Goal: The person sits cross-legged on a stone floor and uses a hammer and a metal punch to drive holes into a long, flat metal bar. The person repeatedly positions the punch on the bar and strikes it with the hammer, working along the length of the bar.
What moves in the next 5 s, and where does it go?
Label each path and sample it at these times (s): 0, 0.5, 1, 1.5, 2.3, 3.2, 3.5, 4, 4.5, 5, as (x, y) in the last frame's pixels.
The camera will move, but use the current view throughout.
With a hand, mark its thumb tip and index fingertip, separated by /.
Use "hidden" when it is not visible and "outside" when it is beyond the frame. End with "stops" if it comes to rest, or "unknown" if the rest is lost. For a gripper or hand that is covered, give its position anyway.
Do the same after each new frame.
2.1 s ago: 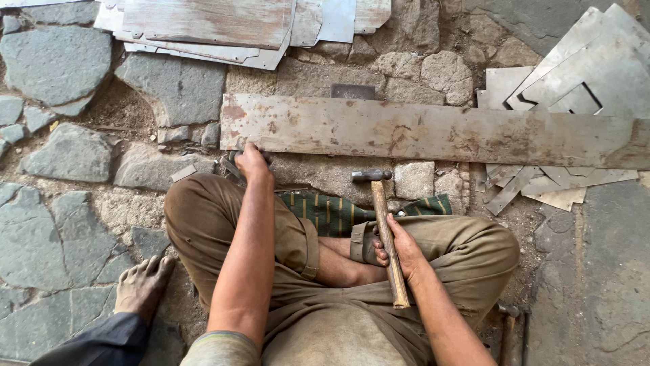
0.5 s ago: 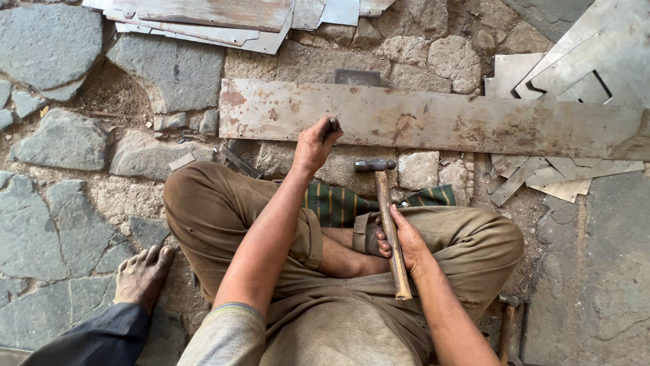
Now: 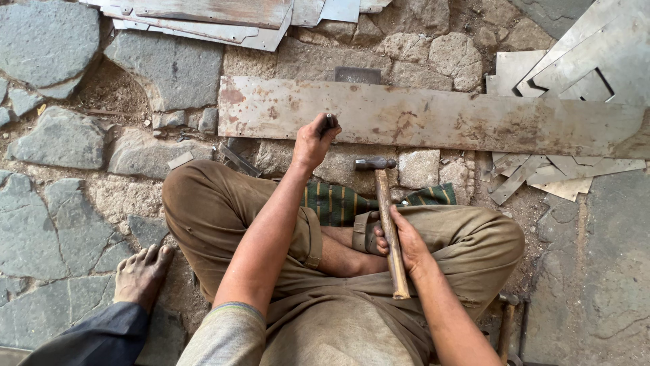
ball-peen hammer with wooden handle: (387, 220) (408, 165) (414, 142) (405, 143) (410, 128) (391, 169) (396, 220) (396, 224) (396, 227) (414, 197)
dark metal punch: (327, 125) (334, 131) (335, 133) (331, 135) (298, 118) (283, 112) (244, 117) (255, 134) (307, 127) (317, 129)
long flat rusty metal bar: (437, 119) (437, 119) (437, 119) (437, 119) (432, 100) (417, 98) (409, 113) (416, 124) (408, 124) (408, 124)
left hand: (340, 128)/(333, 125) (343, 137)/(337, 130) (343, 138)/(339, 134) (339, 139)/(337, 134) (314, 115)/(306, 116) (302, 111)/(283, 106) (258, 118)/(255, 123) (267, 135)/(267, 139) (307, 121)/(298, 117) (327, 126)/(313, 120)
right hand: (396, 206)/(380, 215) (405, 208)/(407, 202) (418, 199)/(415, 193) (408, 194)/(408, 187) (413, 166)/(410, 166) (392, 171)/(390, 186) (399, 207)/(389, 227) (399, 210)/(387, 228) (397, 211)/(388, 232) (414, 220)/(403, 225)

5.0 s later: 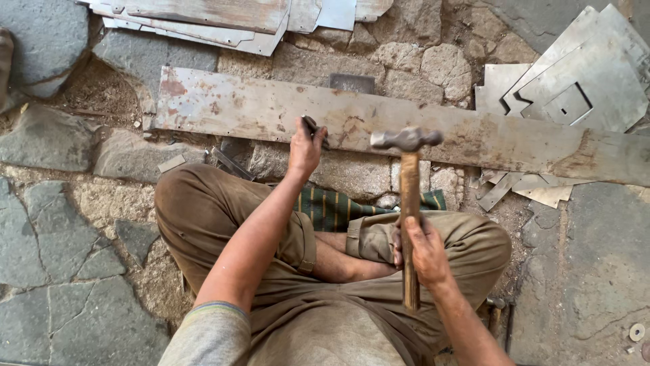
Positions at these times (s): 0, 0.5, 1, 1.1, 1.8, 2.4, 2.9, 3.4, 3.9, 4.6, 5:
ball-peen hammer with wooden handle: (409, 198) (383, 179) (393, 172) (397, 162) (384, 194) (383, 223) (398, 216) (558, 229) (405, 172) (361, 146) (393, 209)
dark metal punch: (313, 129) (328, 137) (282, 144) (283, 135) (294, 124) (240, 138) (310, 122) (336, 135) (297, 128) (288, 124) (264, 120)
long flat rusty metal bar: (402, 126) (402, 126) (399, 125) (398, 118) (383, 107) (385, 124) (372, 116) (372, 116) (372, 116) (358, 100) (367, 104)
left hand: (323, 126)/(309, 120) (337, 136)/(328, 136) (300, 132)/(294, 137) (302, 127)/(294, 127) (309, 120)/(300, 120) (257, 135)/(254, 139) (314, 116)/(306, 113) (346, 140)/(339, 134) (307, 131)/(306, 129) (304, 119)/(290, 118) (285, 119)/(275, 119)
right hand: (410, 221)/(398, 226) (386, 196)/(392, 203) (395, 193)/(396, 201) (401, 191)/(398, 194) (388, 192)/(384, 211) (388, 210)/(376, 227) (403, 216)/(390, 230) (502, 246)/(489, 220) (409, 199)/(406, 196) (369, 159)/(379, 159) (397, 200)/(388, 220)

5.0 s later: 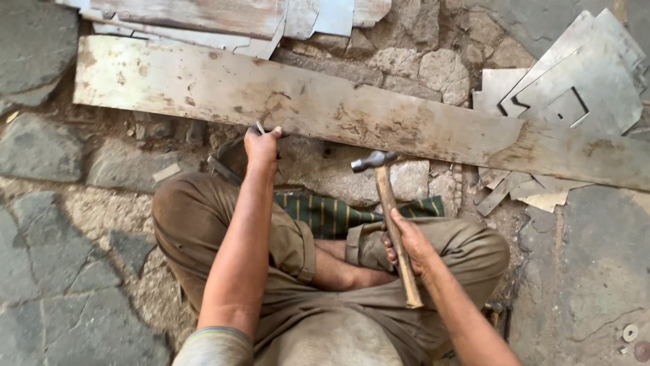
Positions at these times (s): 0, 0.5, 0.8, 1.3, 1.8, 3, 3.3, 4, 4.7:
ball-peen hammer with wooden handle: (391, 219) (389, 229) (387, 227) (386, 228) (407, 222) (430, 147) (360, 153) (388, 231) (389, 230)
dark metal punch: (260, 129) (231, 149) (229, 148) (299, 136) (308, 131) (285, 135) (285, 127) (246, 141) (257, 150)
long flat rusty metal bar: (364, 114) (342, 124) (346, 127) (345, 126) (345, 126) (336, 109) (324, 99) (325, 123) (329, 120)
left hand: (281, 129)/(271, 128) (241, 132)/(233, 129) (240, 142)/(236, 145) (298, 130)/(291, 127) (307, 124)/(301, 116) (303, 130)/(296, 131) (300, 123)/(289, 123) (263, 136)/(260, 143) (253, 140)/(250, 140)
right hand: (394, 210)/(386, 229) (393, 215)/(381, 234) (392, 215)/(380, 234) (389, 215)/(379, 235) (410, 228)/(397, 239) (429, 201)/(416, 187) (362, 174)/(375, 170) (392, 218)/(380, 238) (394, 217)/(381, 236)

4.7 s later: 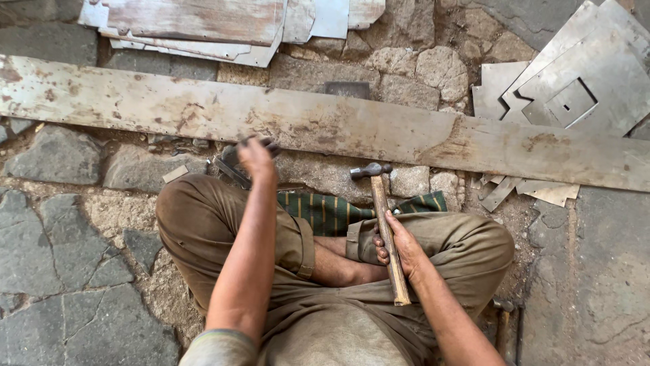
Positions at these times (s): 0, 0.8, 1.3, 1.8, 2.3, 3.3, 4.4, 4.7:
ball-peen hammer with wooden handle: (385, 224) (538, 224) (388, 173) (480, 182) (390, 198) (391, 221) (545, 230) (392, 173)
dark metal punch: (258, 148) (332, 140) (286, 129) (286, 139) (269, 135) (234, 148) (334, 137) (320, 129)
long flat rusty metal bar: (325, 123) (325, 123) (325, 123) (304, 105) (310, 105) (323, 118) (314, 115) (314, 115)
left hand: (253, 139)/(252, 139) (340, 143)/(334, 138) (296, 127)/(296, 128) (302, 133)/(293, 135) (284, 128)/(265, 132) (245, 138)/(243, 142) (339, 142)/(336, 139) (330, 134)/(331, 130)
right hand: (390, 211)/(377, 230) (506, 255)/(488, 223) (393, 201)/(393, 204) (401, 193)/(394, 171) (394, 197)/(388, 213) (394, 209)/(383, 230) (508, 238)/(490, 216) (398, 197)/(400, 205)

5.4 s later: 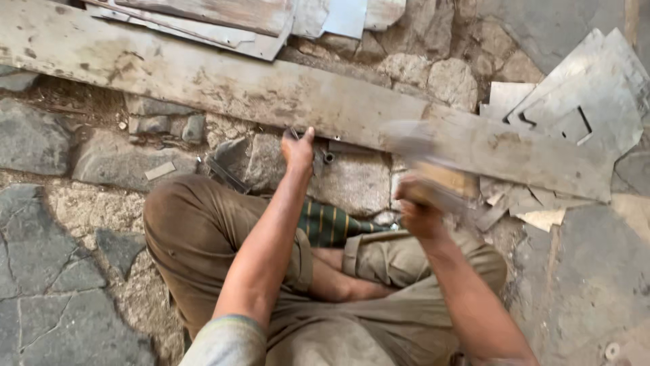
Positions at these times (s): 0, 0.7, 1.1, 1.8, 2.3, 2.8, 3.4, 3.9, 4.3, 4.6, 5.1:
ball-peen hammer with wooden handle: (437, 178) (387, 231) (387, 229) (392, 226) (436, 187) (416, 169) (394, 177) (373, 165) (385, 221) (392, 227) (392, 227)
dark metal punch: (295, 135) (247, 133) (296, 146) (297, 133) (333, 130) (346, 141) (297, 152) (298, 142) (298, 135) (289, 130) (247, 143)
long flat rusty metal bar: (310, 100) (309, 109) (327, 118) (331, 118) (331, 118) (331, 118) (321, 117) (311, 107) (290, 98) (312, 108) (318, 120)
left hand: (313, 132)/(298, 131) (265, 123)/(257, 131) (312, 141)/(307, 142) (304, 131)/(299, 128) (343, 131)/(334, 125) (355, 149)/(347, 144) (314, 141)/(305, 143) (315, 133)/(300, 133) (316, 125)/(309, 142) (305, 123)/(289, 125) (264, 133)/(258, 140)
right hand: (398, 196)/(397, 177) (395, 221)/(383, 239) (396, 219)/(383, 238) (400, 226)/(390, 243) (439, 232)/(423, 224) (408, 209)/(409, 203) (407, 203)/(409, 207) (382, 184)/(392, 180) (391, 216)/(388, 233) (468, 182)/(457, 179) (427, 162)/(427, 160)

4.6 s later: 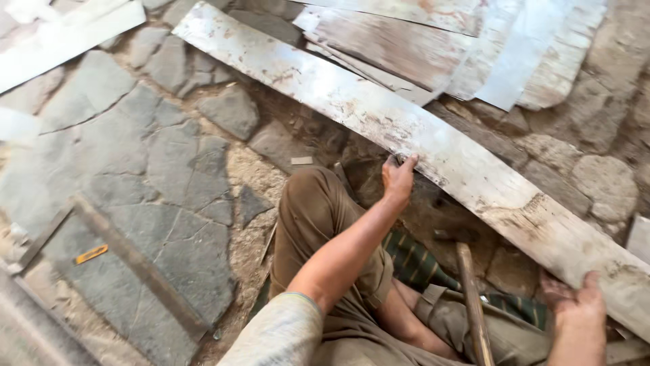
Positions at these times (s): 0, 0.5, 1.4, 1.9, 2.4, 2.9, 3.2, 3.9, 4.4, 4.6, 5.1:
ball-peen hammer with wooden handle: (470, 295) (470, 295) (470, 295) (470, 295) (474, 305) (589, 271) (516, 249) (520, 244) (487, 285) (473, 295) (483, 297)
dark metal punch: (397, 160) (356, 161) (358, 162) (369, 163) (428, 172) (450, 189) (436, 176) (403, 174) (361, 163) (356, 161) (406, 172)
long flat rusty metal bar: (427, 145) (427, 158) (427, 161) (430, 159) (430, 159) (430, 159) (430, 159) (417, 144) (399, 144) stops
left hand: (415, 157)/(398, 156) (372, 158)/(365, 162) (373, 160)/(367, 166) (377, 155)/(373, 154) (438, 169)/(432, 165) (456, 197)/(457, 194) (443, 176)/(443, 173) (422, 173)/(412, 169) (382, 160)/(374, 164) (374, 158)/(366, 162) (403, 165)/(395, 161)
right hand: (585, 274)/(570, 267) (534, 237)/(535, 234) (526, 237)/(521, 238) (492, 256)/(493, 261) (469, 313)/(468, 317) (517, 283)/(530, 259) (520, 277)/(508, 281) (489, 244)/(497, 234) (499, 282)/(480, 294) (489, 290)/(467, 301) (500, 299)/(476, 308)

